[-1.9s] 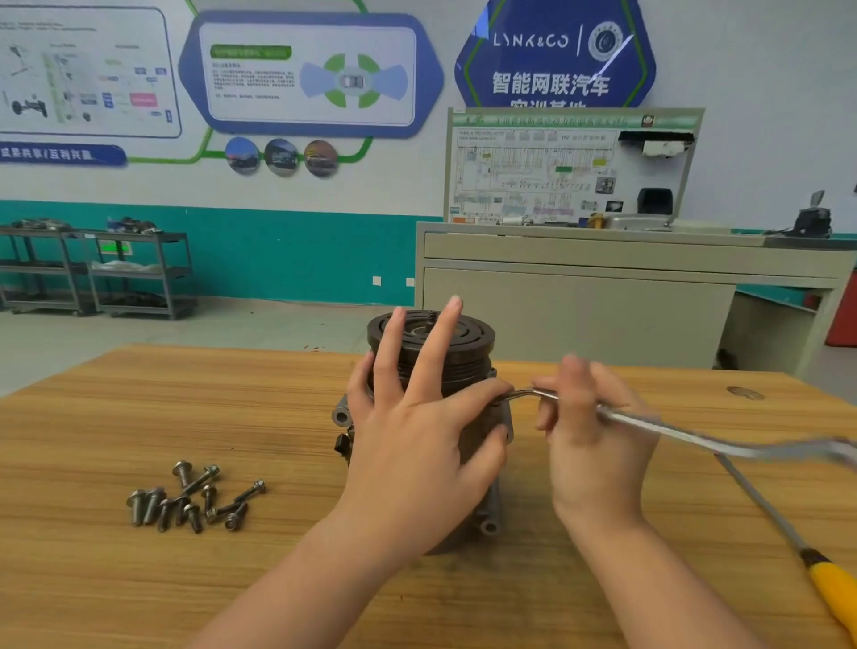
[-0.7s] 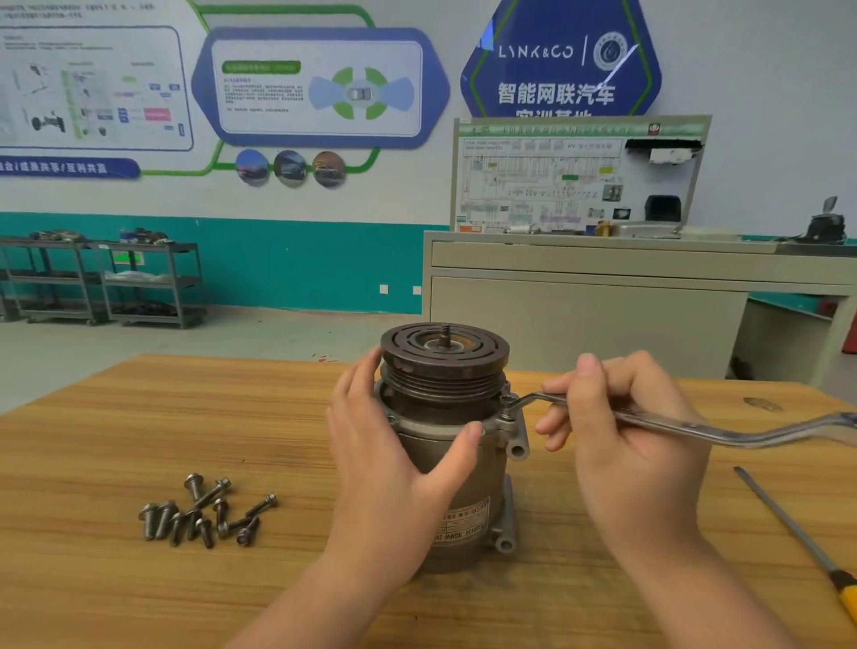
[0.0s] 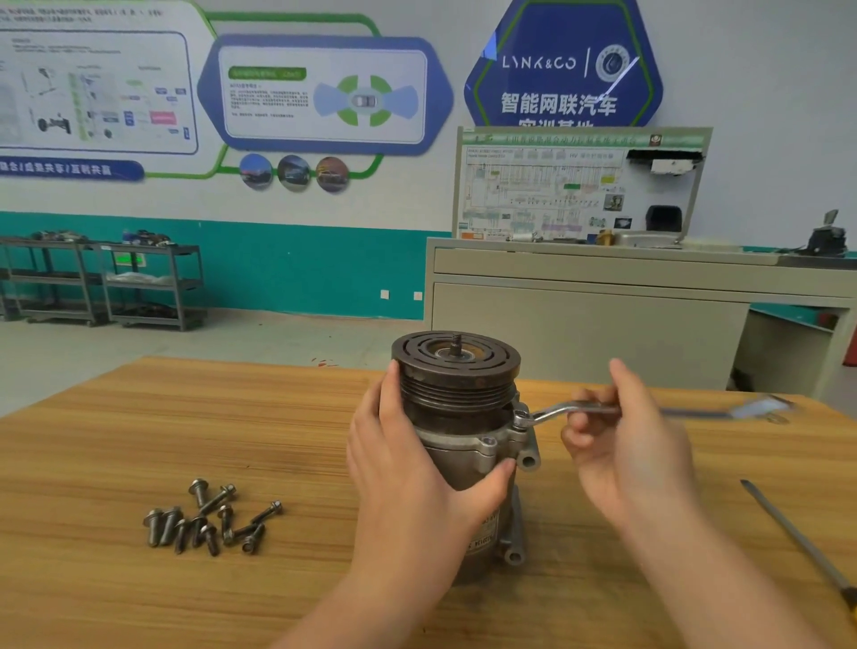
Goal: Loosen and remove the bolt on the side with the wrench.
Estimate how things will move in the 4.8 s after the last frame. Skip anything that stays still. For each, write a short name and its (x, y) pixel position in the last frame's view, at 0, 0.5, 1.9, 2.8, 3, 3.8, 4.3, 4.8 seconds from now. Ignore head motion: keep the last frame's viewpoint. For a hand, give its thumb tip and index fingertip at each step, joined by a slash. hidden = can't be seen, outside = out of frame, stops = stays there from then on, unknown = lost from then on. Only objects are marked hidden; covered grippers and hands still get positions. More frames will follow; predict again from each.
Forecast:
silver offset ring wrench: (649, 411) (655, 467) (611, 370) (694, 462) (637, 383) (640, 510) (699, 379) (628, 505)
right hand: (618, 363)/(607, 395) (569, 389)/(574, 444) (577, 337)/(582, 359) (598, 383)/(606, 424) (584, 347)/(601, 371) (555, 388)/(548, 416) (611, 341)/(650, 380) (555, 382)/(553, 430)

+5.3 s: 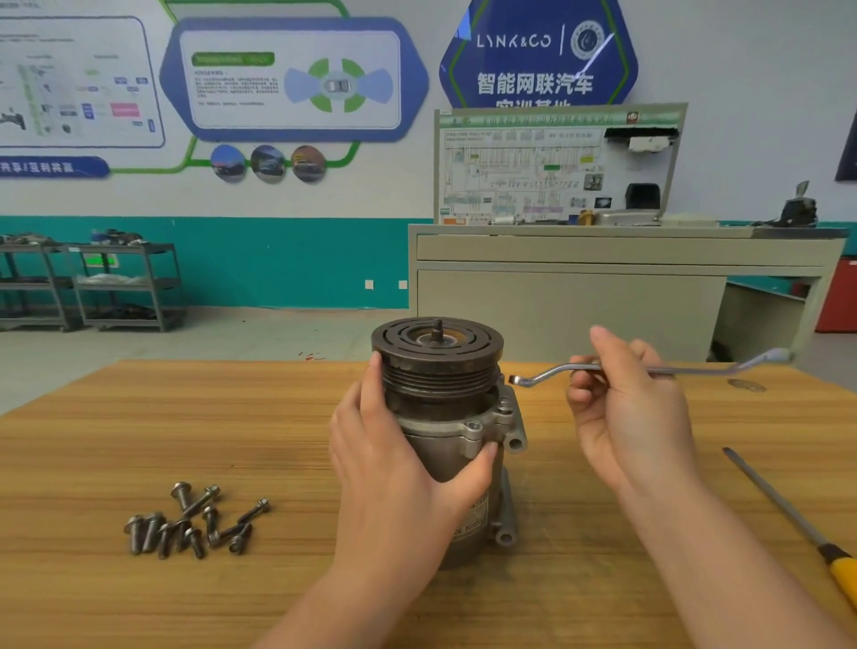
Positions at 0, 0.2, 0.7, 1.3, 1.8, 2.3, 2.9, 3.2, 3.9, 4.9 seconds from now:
silver offset ring wrench: (651, 369) (676, 372) (662, 424) (625, 375) (659, 436) (645, 377) (615, 493) (548, 477) (659, 385) (526, 474)
right hand: (596, 329)/(612, 361) (604, 329)/(610, 379) (572, 349)/(567, 412) (604, 328)/(585, 355) (546, 355)/(549, 416) (615, 326)/(604, 349) (545, 361)/(545, 432) (520, 381)/(529, 434) (590, 329)/(599, 383) (501, 388)/(504, 437)

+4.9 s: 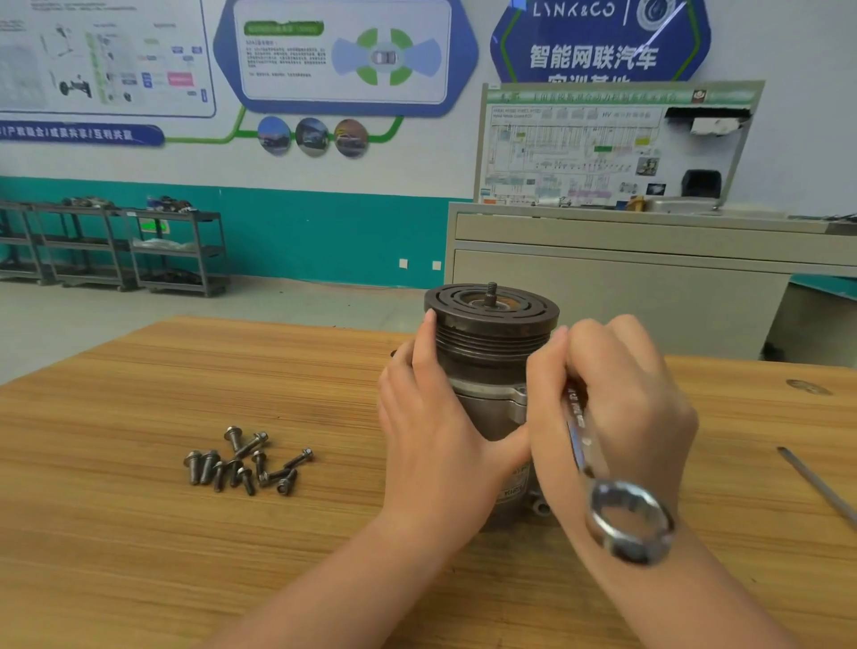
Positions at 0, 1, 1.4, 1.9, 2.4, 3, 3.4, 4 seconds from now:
silver offset ring wrench: (584, 435) (667, 456) (661, 360) (727, 408) (714, 357) (717, 393) (723, 428) (747, 354)
right hand: (560, 350)/(566, 395) (606, 328)/(601, 396) (617, 319)/(625, 341) (618, 309)/(615, 384) (631, 312)/(658, 346) (621, 315)/(647, 379) (616, 327)/(642, 390) (637, 287)/(661, 350)

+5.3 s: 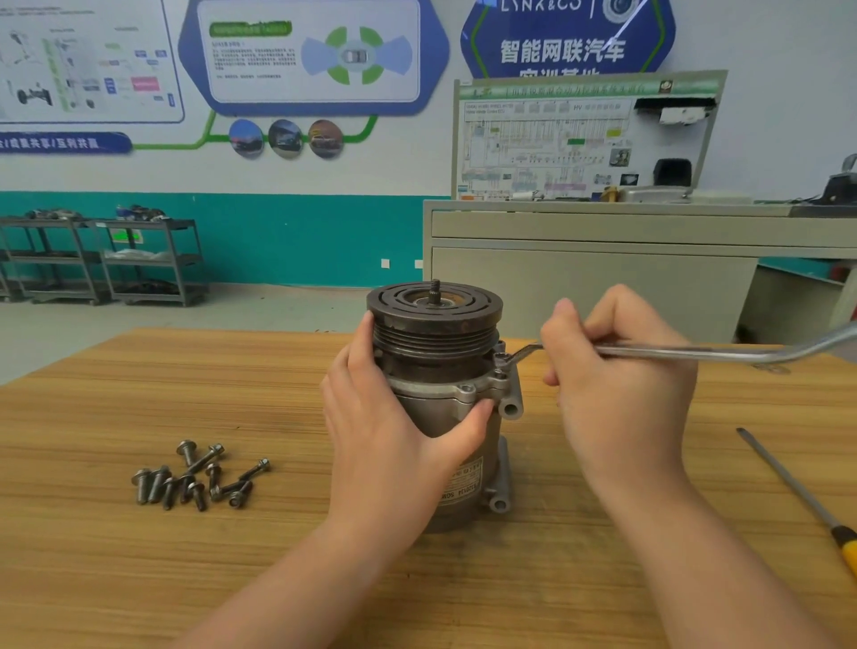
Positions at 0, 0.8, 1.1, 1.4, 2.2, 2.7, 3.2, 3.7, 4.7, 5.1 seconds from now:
silver offset ring wrench: (669, 353) (613, 356) (640, 358) (622, 428) (562, 329) (645, 334) (636, 376) (473, 460) (647, 390) (603, 461)
metal compressor with pulley: (437, 403) (426, 396) (424, 394) (426, 399) (419, 403) stops
steel compressor housing bolt: (501, 367) (463, 368) (463, 368) (476, 368) (496, 371) stops
left hand: (491, 410)/(376, 309) (450, 399)/(340, 280) (453, 397)/(338, 276) (476, 401)/(332, 283) (494, 412)/(358, 299) (491, 414)/(352, 302) (496, 416)/(364, 306) (470, 393)/(353, 297) (491, 412)/(370, 305) (498, 412)/(372, 304)
right hand: (560, 301)/(584, 361) (553, 313)/(591, 343) (548, 309)/(583, 361) (512, 321)/(546, 395) (530, 315)/(546, 335) (565, 291)/(619, 324) (545, 313)/(570, 374) (461, 374)/(473, 404) (572, 295)/(545, 363) (523, 318)/(495, 395)

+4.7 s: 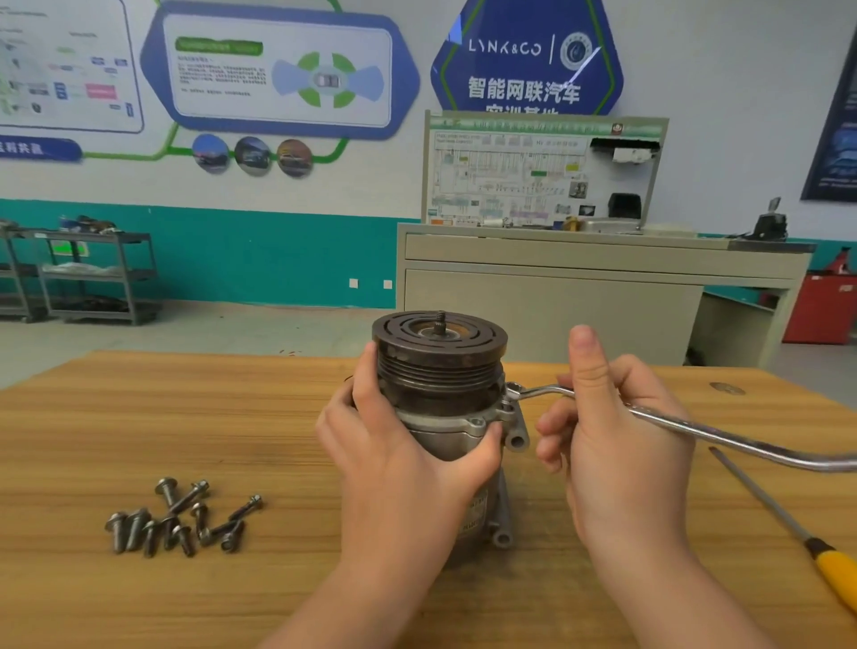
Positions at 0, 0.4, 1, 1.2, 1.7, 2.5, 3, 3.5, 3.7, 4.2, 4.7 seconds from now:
silver offset ring wrench: (669, 423) (634, 492) (609, 352) (684, 355) (655, 396) (651, 369) (605, 448) (608, 368) (627, 373) (672, 370) (664, 391)
right hand: (597, 333)/(565, 395) (548, 353)/(520, 427) (586, 299)/(573, 334) (600, 295)/(615, 357) (544, 329)/(577, 400) (575, 327)/(601, 351) (517, 362)/(549, 414) (549, 331)/(561, 359) (576, 337)/(601, 362) (637, 289)/(590, 365) (641, 310)/(582, 361)

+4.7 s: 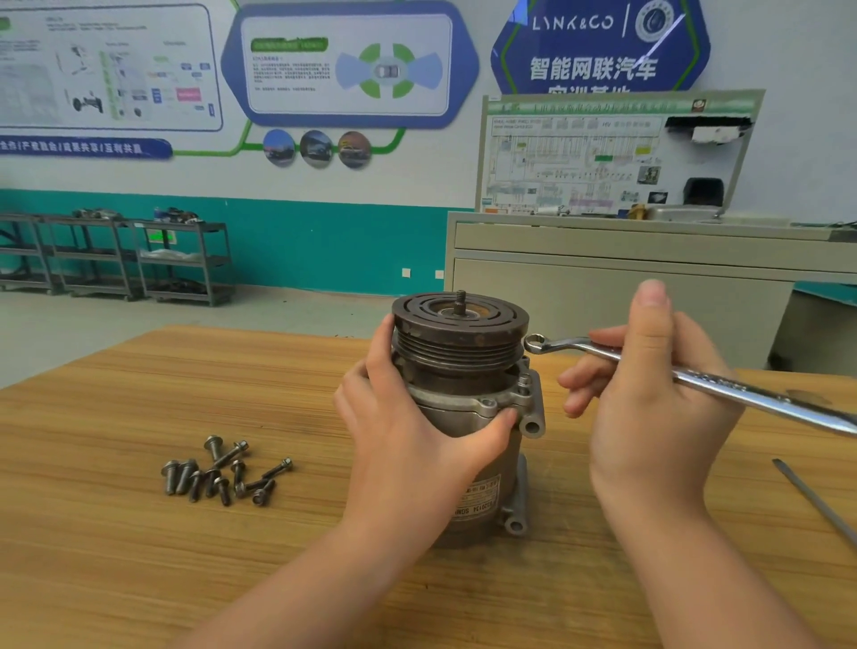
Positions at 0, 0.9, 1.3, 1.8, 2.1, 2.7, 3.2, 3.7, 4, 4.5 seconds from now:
silver offset ring wrench: (690, 379) (642, 471) (704, 430) (695, 337) (720, 362) (703, 393) (706, 357) (694, 424) (615, 347) (704, 320)
right hand: (667, 289)/(600, 343) (579, 338)/(535, 390) (646, 320)/(623, 321) (663, 299)/(664, 301) (678, 295)/(669, 311) (671, 314)/(620, 352) (692, 298)/(639, 338) (660, 332)/(583, 363) (611, 317)/(597, 330) (646, 305)/(646, 309)

